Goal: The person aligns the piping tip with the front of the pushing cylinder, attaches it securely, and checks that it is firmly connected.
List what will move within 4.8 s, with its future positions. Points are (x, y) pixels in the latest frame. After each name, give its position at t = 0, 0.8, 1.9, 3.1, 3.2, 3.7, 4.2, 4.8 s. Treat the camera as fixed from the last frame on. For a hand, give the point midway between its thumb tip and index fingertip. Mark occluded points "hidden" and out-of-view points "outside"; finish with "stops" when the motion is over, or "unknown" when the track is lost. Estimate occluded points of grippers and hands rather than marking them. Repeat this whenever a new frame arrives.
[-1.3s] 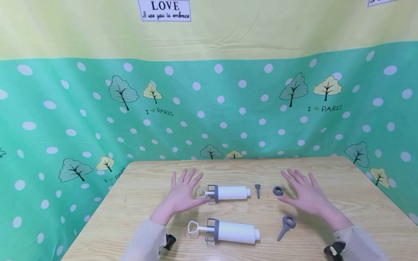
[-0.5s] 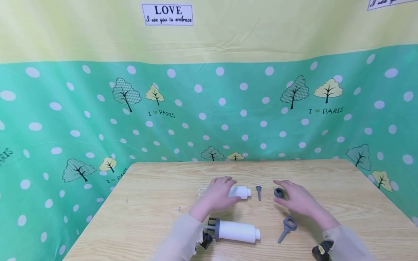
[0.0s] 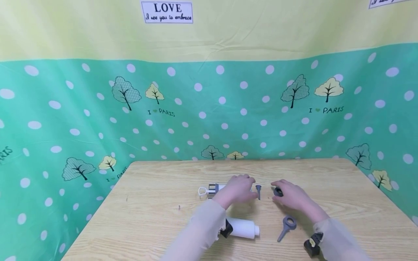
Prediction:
white piping syringe cylinder: (233, 228) (233, 217) (233, 210) stops
gray piping tip: (259, 191) (259, 190) (261, 185) (252, 182) (252, 181) (252, 185) (253, 187) (254, 188)
gray screw ring: (278, 191) (277, 193) (274, 190) (258, 185) (258, 185) (257, 187) stops
left hand: (255, 190) (258, 193) (256, 183) (249, 183) (249, 184) (249, 187) (251, 190) (251, 191)
right hand: (271, 192) (275, 194) (272, 191) (256, 188) (256, 188) (255, 191) (252, 192) (251, 192)

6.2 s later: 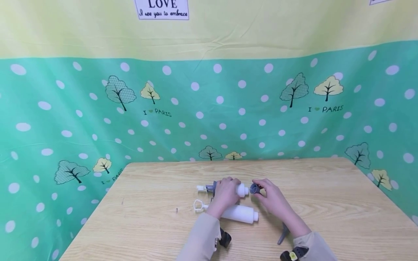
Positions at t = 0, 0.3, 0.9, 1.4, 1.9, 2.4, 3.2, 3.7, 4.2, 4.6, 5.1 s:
white piping syringe cylinder: (227, 189) (227, 190) (226, 183) (222, 180) (221, 182) (222, 183) stops
gray screw ring: (254, 188) (254, 190) (254, 185) (249, 180) (247, 183) stops
left hand: (238, 191) (236, 192) (236, 184) (234, 181) (230, 182) (232, 184) (233, 184) stops
right hand: (252, 189) (251, 189) (251, 184) (248, 181) (245, 184) (244, 186) (243, 185) (244, 182) (244, 186) stops

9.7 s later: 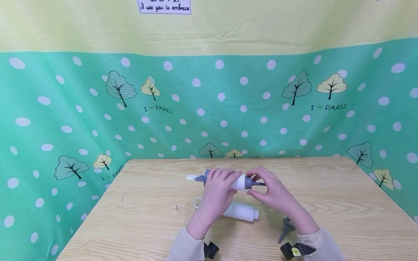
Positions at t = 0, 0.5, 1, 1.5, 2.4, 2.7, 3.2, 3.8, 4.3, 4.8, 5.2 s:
white piping syringe cylinder: (227, 180) (226, 180) (226, 180) (226, 181) (226, 182) (227, 182) (227, 181) (226, 182) (227, 186) stops

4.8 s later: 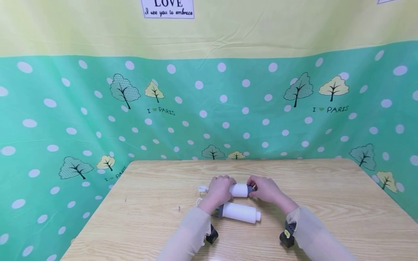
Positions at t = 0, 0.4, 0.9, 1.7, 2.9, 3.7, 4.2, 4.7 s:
gray piping tip: (286, 235) (286, 235) (286, 235) (286, 235) (288, 230) (280, 229) (274, 227) (265, 219)
gray screw ring: (292, 225) (292, 225) (292, 225) (292, 225) (293, 224) (292, 224) (284, 219) (279, 210)
left hand: (232, 192) (233, 192) (237, 190) (266, 208) (290, 235) (281, 233) (274, 224) (263, 215)
right hand: (247, 192) (247, 192) (252, 191) (276, 205) (291, 229) (288, 228) (283, 222) (276, 212)

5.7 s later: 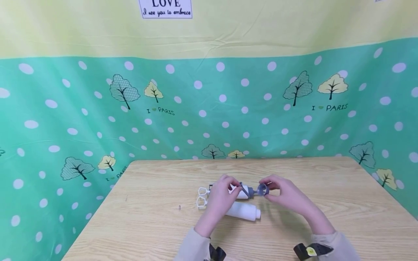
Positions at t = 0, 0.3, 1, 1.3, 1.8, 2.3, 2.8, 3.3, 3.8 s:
gray piping tip: (244, 190) (245, 186) (247, 185) (248, 186) (251, 189) (253, 190) (254, 192) (255, 193) (260, 190)
gray screw ring: (263, 189) (260, 186) (258, 190) (256, 191) (256, 191) (256, 192) (255, 193) (255, 194) (259, 192)
left hand: (240, 189) (239, 184) (241, 186) (243, 187) (247, 192) (250, 194) (252, 195) (252, 197) (245, 198)
right hand: (260, 192) (259, 190) (255, 192) (253, 194) (252, 195) (251, 196) (251, 196) (251, 197) (256, 194)

